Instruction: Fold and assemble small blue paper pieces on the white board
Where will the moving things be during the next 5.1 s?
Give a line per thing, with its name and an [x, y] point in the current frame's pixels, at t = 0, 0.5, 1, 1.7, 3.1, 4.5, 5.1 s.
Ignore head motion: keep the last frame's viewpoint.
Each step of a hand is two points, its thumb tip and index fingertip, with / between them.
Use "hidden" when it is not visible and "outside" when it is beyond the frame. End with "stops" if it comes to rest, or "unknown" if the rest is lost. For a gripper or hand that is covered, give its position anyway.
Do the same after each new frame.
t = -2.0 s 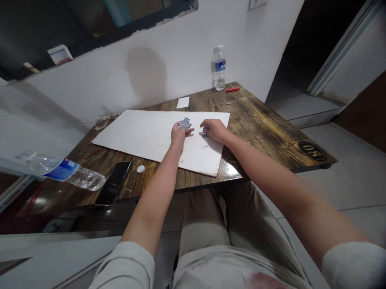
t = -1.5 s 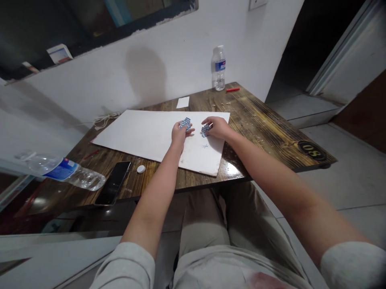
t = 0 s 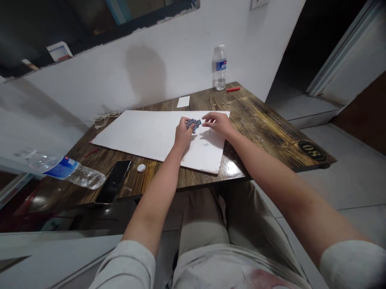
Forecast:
bunch of small blue patterned paper pieces: [193, 124] [183, 121] [198, 126] [199, 129] [202, 129] [199, 129] [197, 126]
left hand: [194, 124]/[191, 122] [190, 123]/[185, 120] [201, 132]/[200, 127] [200, 135]/[197, 125] [196, 128]/[196, 129] stops
right hand: [201, 126]/[202, 122] [204, 132]/[207, 126] [201, 128]/[203, 126] [204, 135]/[201, 127] [202, 134]/[197, 124] [204, 135]/[204, 131] [205, 138]/[206, 133]

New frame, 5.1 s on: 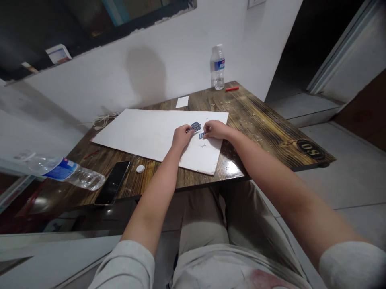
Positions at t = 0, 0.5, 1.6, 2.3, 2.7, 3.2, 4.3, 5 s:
right hand: [203, 138]/[204, 133] [200, 131]/[204, 126] [228, 110]/[229, 108] [234, 112]/[239, 113] [231, 102]/[229, 102] [199, 128]/[194, 129] [198, 127]/[199, 124] [201, 132]/[200, 129]

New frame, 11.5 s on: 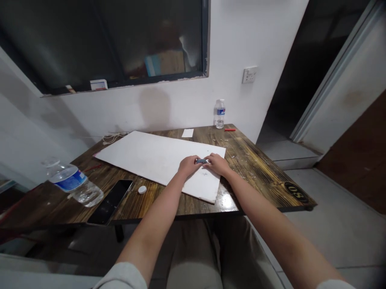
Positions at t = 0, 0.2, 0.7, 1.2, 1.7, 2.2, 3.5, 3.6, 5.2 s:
left hand: [202, 164]/[200, 162] [202, 163]/[200, 158] [202, 165]/[200, 158] [203, 165]/[199, 158] [193, 178]/[193, 173] [122, 199]/[118, 196] [202, 283]/[204, 283] [197, 264]/[202, 266] unknown

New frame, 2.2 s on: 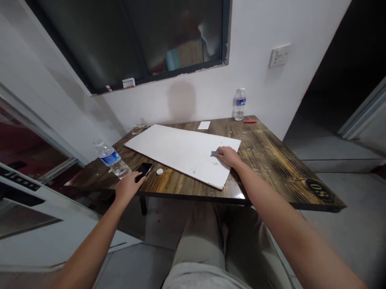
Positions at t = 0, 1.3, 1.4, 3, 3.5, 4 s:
left hand: [144, 176]/[141, 173] [204, 251]/[206, 252] [202, 237]/[206, 239] unknown

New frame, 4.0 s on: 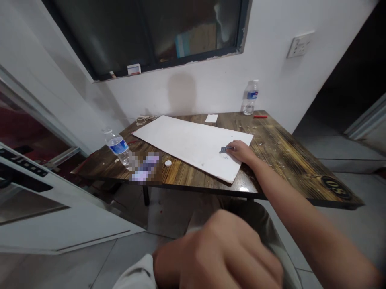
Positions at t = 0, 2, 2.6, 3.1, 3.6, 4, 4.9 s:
left hand: outside/[237, 280] [222, 152]/[221, 152] stops
right hand: [227, 149]/[226, 149] [156, 168]/[151, 160] [149, 168]/[150, 168] [149, 170]/[147, 164] [148, 172]/[141, 154] [152, 173]/[144, 153] [140, 188]/[128, 183]

